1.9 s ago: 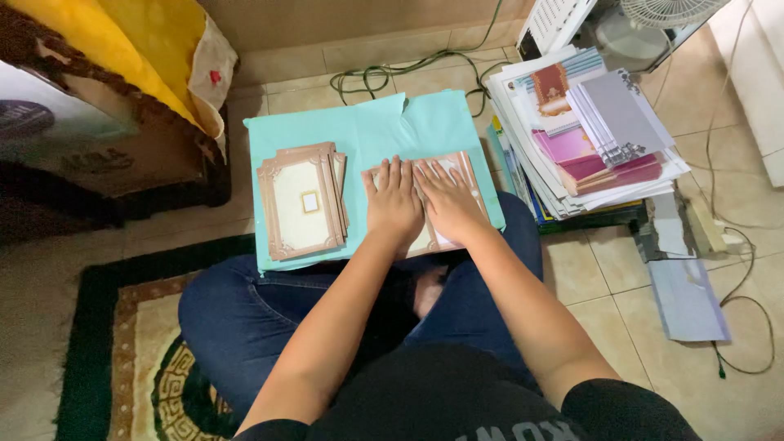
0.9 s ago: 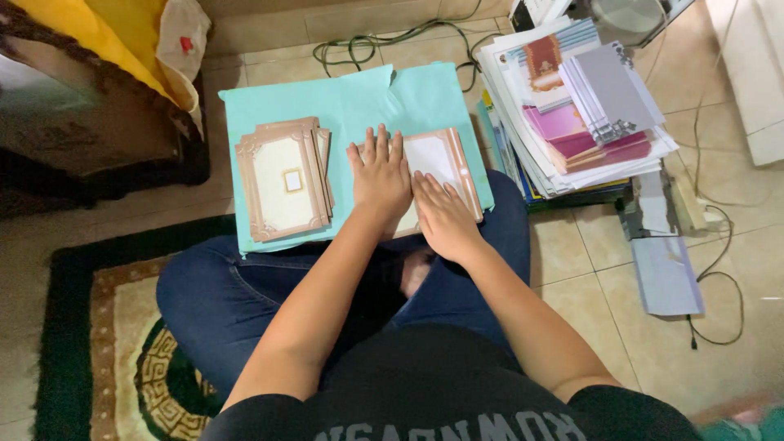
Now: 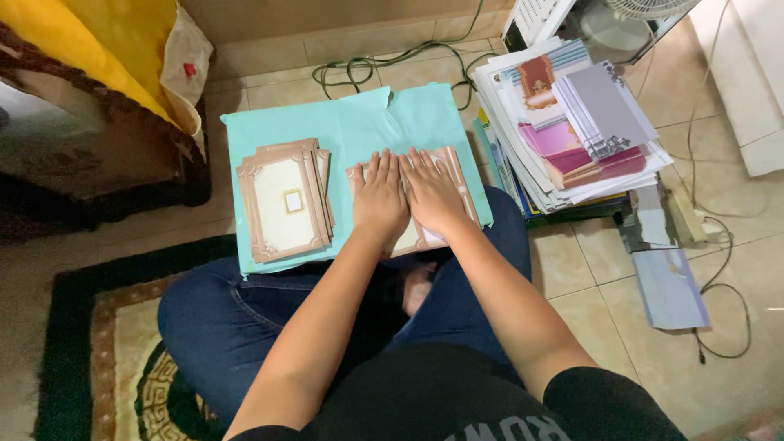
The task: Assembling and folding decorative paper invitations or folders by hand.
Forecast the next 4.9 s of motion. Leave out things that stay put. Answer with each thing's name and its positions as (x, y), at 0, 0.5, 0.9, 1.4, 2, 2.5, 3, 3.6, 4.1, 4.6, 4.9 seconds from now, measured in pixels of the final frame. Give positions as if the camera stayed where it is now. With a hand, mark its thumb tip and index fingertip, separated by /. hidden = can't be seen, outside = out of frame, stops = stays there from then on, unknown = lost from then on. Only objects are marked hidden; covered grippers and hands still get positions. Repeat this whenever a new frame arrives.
cream invitation card with ornate brown border: (386, 209) (389, 207) (387, 209) (388, 209) (386, 207) (384, 207) (383, 208) (383, 207) (381, 221) (293, 181) (276, 198)
left hand: (401, 184)/(395, 158) (395, 180)/(386, 155) (393, 181)/(386, 156) (393, 182)/(387, 157) (403, 189)/(390, 162) (411, 217)/(401, 185) (411, 219)/(400, 185) (410, 220)/(401, 187) (419, 280)/(416, 221) (318, 224)/(331, 193) (329, 240)/(319, 204)
right hand: (410, 187)/(401, 157) (420, 223)/(406, 195) (411, 198)/(398, 170) (411, 194)/(397, 164) (417, 217)/(408, 186) (420, 221)/(407, 189) (406, 180)/(397, 150) (416, 208)/(400, 178) (412, 167)/(407, 146) (406, 167)/(406, 149) (404, 169)/(406, 154)

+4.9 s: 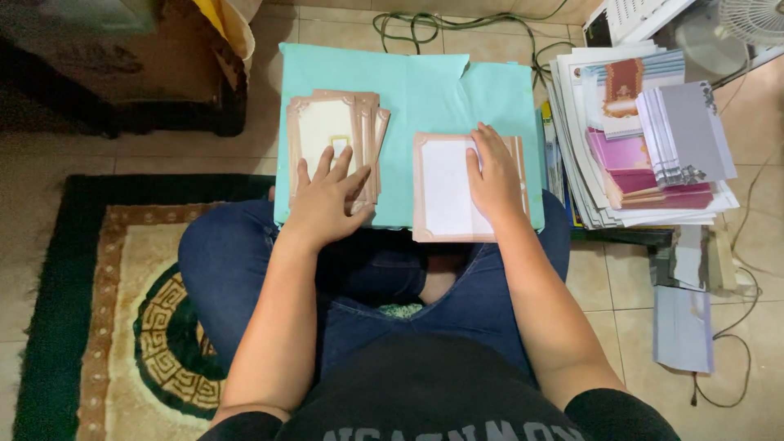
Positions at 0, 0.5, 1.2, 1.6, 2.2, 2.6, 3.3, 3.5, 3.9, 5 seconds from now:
cream invitation card with ornate brown border: (463, 187) (464, 185) (472, 180) (467, 181) (464, 182) (438, 187) (429, 185) stops
left hand: (373, 210)/(368, 169) (486, 200)/(481, 161) (494, 183)/(475, 153) (480, 164)/(470, 150) (470, 152)/(458, 139) (459, 171)/(458, 150) (453, 169)/(448, 139) (456, 158)/(451, 128) stops
right hand: (468, 151)/(472, 135) (475, 151)/(479, 132) (505, 197)/(504, 164) (485, 209)/(482, 180) (474, 196)/(487, 156) (467, 198)/(468, 161) (464, 181)/(456, 143) (466, 209)/(462, 173) (463, 166)/(461, 133) (469, 205)/(464, 170)

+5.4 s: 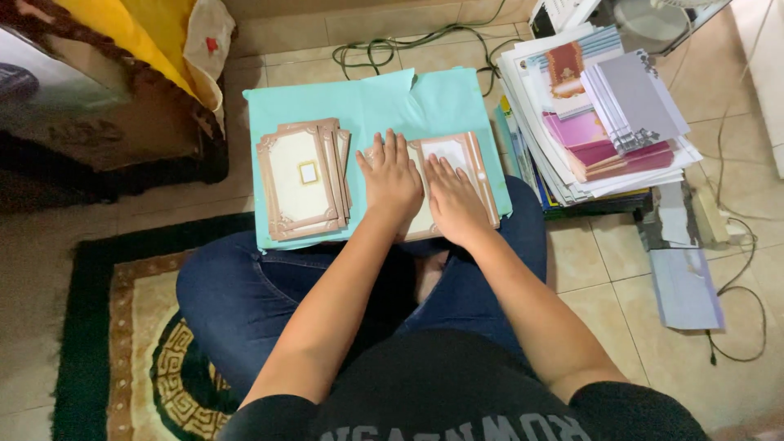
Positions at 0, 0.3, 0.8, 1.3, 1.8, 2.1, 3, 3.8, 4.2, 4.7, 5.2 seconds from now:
left hand: (410, 164)/(400, 139) (426, 178)/(428, 153) (419, 171)/(410, 143) (416, 170)/(408, 142) (415, 171)/(408, 145) (415, 170)/(406, 143) (419, 173)/(409, 146) (418, 182)/(410, 150) stops
right hand: (434, 198)/(424, 165) (436, 209)/(429, 177) (438, 216)/(431, 184) (437, 216)/(425, 185) (427, 170)/(417, 141) (440, 224)/(434, 189) (437, 210)/(429, 178) (433, 197)/(420, 166) (434, 207)/(422, 176) (424, 174)/(413, 144) (434, 209)/(423, 178)

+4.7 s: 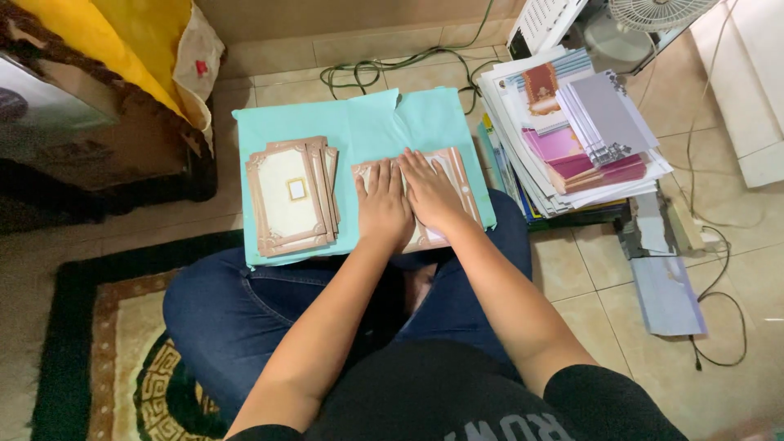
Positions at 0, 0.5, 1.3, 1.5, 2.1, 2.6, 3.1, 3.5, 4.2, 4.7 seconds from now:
left hand: (403, 195)/(396, 166) (403, 194)/(396, 166) (413, 203)/(403, 174) (412, 211)/(404, 181) (406, 208)/(406, 185) (405, 205)/(405, 185) (405, 204)/(397, 178) (408, 206)/(397, 177) (407, 204)/(400, 175) (413, 198)/(405, 172)
right hand: (411, 187)/(400, 158) (421, 221)/(410, 191) (424, 214)/(412, 182) (416, 192)/(407, 162) (416, 193)/(407, 163) (427, 226)/(412, 194) (421, 222)/(406, 191) (410, 188)/(400, 159) (418, 199)/(407, 169) (423, 226)/(416, 197)

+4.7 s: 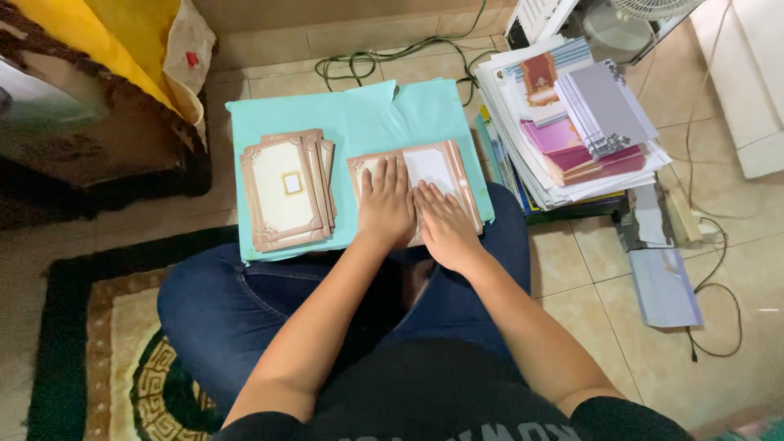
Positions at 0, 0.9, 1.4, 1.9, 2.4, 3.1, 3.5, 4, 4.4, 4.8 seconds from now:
cream invitation card with ornate brown border: (382, 201) (364, 200) (279, 191) stops
cream invitation card with ornate brown border: hidden (414, 198) (414, 198) (411, 197) (413, 196) (401, 190) (410, 187) (412, 183) (407, 191) (394, 194)
left hand: (411, 193)/(402, 166) (349, 225)/(377, 186) (304, 236)/(316, 220) (422, 199)/(420, 174) (420, 196)/(410, 169) (397, 171)/(416, 178) (401, 177)/(414, 178) (410, 176)/(418, 172) (416, 190)/(404, 197) (377, 172)/(387, 158)
right hand: (421, 220)/(413, 191) (423, 174)/(416, 154) (420, 173)/(415, 153) (425, 172)/(419, 159) (456, 203)/(470, 188) (409, 227)/(399, 192) (425, 227)/(410, 186) (430, 224)/(419, 193) (430, 196)/(422, 180) (408, 210)/(406, 177)

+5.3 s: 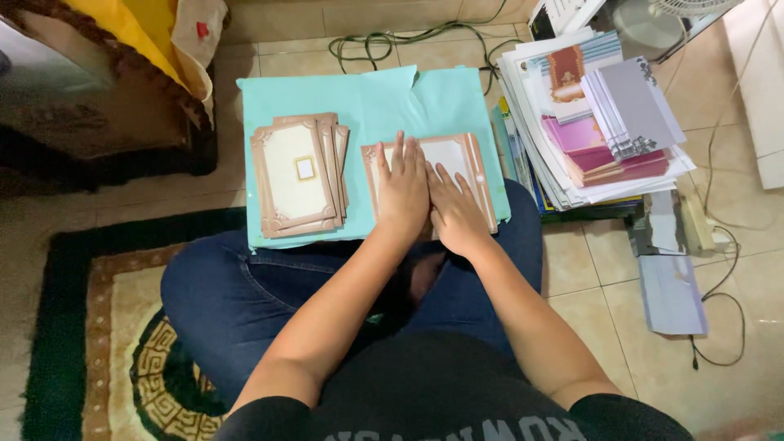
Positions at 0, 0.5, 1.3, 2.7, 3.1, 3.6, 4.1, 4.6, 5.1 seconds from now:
right hand: (435, 208)/(421, 174) (432, 216)/(422, 182) (436, 227)/(427, 196) (440, 233)/(427, 199) (424, 163)/(414, 133) (441, 230)/(426, 197) (427, 192)/(419, 159) (430, 182)/(422, 149) (437, 224)/(428, 191)

